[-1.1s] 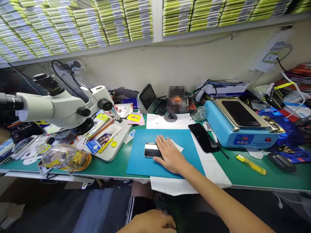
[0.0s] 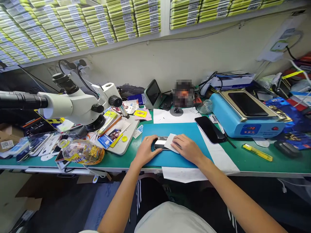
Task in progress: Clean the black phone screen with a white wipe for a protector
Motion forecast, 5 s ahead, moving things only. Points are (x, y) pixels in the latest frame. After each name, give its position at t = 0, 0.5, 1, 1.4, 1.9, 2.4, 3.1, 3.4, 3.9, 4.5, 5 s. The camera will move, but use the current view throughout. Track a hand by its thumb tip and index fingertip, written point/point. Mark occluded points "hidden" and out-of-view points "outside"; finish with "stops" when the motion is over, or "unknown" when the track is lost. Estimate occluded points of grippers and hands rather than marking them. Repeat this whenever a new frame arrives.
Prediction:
white wipe: (172, 142) (170, 140) (172, 141) (172, 140) (170, 141) (170, 142) (163, 140) (161, 141) (160, 141) (176, 140) (176, 141)
right hand: (172, 144)/(171, 143) (172, 146)/(169, 140) (173, 145)/(169, 142) (173, 144)/(170, 141) (171, 147)/(167, 143) (172, 148)/(166, 142) (157, 158)/(157, 139) (155, 159)/(155, 139) (156, 158)/(155, 140) (170, 156)/(172, 137) (169, 157)/(170, 138)

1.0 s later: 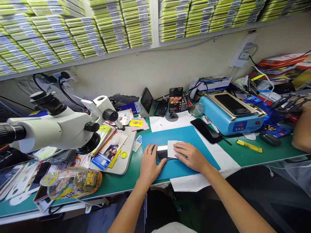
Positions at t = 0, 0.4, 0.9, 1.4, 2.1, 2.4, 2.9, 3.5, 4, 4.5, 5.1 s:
white wipe: (174, 149) (174, 148) (173, 149) (173, 150) (166, 150) (164, 151) (162, 151) (178, 147) (177, 148) (174, 150) (189, 146)
right hand: (176, 154)/(172, 150) (176, 152)/(172, 149) (175, 156)/(169, 151) (176, 157)/(169, 151) (163, 171)/(158, 149) (161, 173)/(157, 150) (162, 170)/(156, 150) (175, 166)/(173, 145) (174, 167)/(171, 146) (171, 164)/(167, 149) (195, 149)/(186, 145)

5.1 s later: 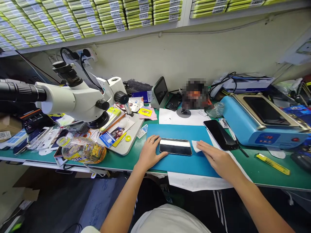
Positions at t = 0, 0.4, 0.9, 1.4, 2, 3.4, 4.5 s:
white wipe: (196, 146) (202, 149) (205, 151) stops
right hand: (203, 151)/(193, 145) (195, 154)/(191, 143) (164, 143)/(161, 141) (164, 141)/(162, 141) (162, 140)/(161, 140) stops

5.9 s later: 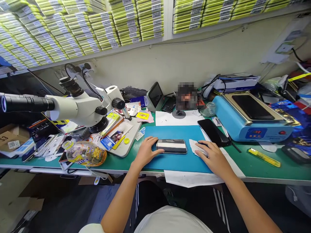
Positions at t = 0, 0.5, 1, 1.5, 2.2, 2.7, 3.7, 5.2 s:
white wipe: (196, 147) (197, 147) (195, 142) (175, 148) (180, 144) (176, 144) (158, 141) (180, 139)
clear screen protector: (171, 144) (172, 135) stops
left hand: (163, 149)/(159, 139) (163, 130)/(159, 137) (160, 149)/(158, 139) (160, 149)/(159, 140) (160, 149)/(158, 138) (160, 149)/(158, 139) (155, 145)/(157, 138) (155, 145)/(157, 138)
right hand: (197, 150)/(194, 144) (198, 149)/(195, 145) (198, 147)/(193, 142) (179, 162)/(175, 148) (173, 166)/(175, 145) (170, 165)/(171, 147) (153, 166)/(154, 145) (175, 160)/(177, 140)

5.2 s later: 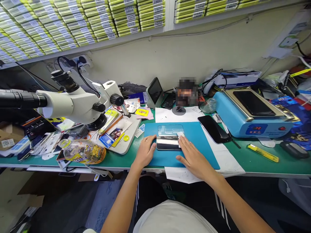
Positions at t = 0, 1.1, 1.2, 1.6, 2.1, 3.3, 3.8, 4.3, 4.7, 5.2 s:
white wipe: (181, 135) (178, 140) (175, 140) (178, 144) (192, 144) (177, 142) (181, 145) (181, 146) (169, 140) (182, 143)
left hand: (155, 142)/(157, 135) (156, 143)/(158, 136) (157, 143)/(158, 136) (157, 142)/(158, 135) (155, 141)/(157, 136) (158, 142)/(158, 138) (159, 143)/(159, 137) (161, 146)/(159, 136) (154, 141)/(158, 135) (154, 142)/(157, 134)
right hand: (175, 156)/(178, 137) (176, 161)/(173, 144) (176, 163)/(172, 145) (181, 152)/(176, 149) (200, 137)/(196, 137) (176, 158)/(173, 142) (175, 163)/(175, 143) (173, 165)/(176, 144) (159, 157)/(164, 139) (172, 160)/(174, 142)

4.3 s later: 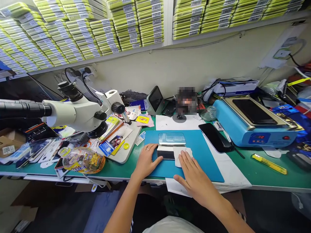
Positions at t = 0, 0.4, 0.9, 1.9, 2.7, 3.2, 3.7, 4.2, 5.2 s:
white wipe: (182, 155) (170, 148) (182, 152) (169, 145) (173, 145) (181, 153) (161, 145) (179, 147) (184, 153)
left hand: (161, 155)/(159, 144) (153, 149)/(158, 143) (153, 151)/(157, 142) (154, 151)/(157, 142) (155, 151)/(158, 143) (156, 151)/(158, 145) (155, 151)/(156, 142) (157, 152)/(159, 146) (161, 157)/(159, 144)
right hand: (174, 175)/(176, 153) (159, 167)/(164, 148) (173, 171)/(175, 151) (161, 164)/(164, 144) (162, 165)/(166, 145) (174, 172)/(175, 151) (151, 166)/(153, 147) (176, 165)/(176, 145) (177, 173)/(178, 150)

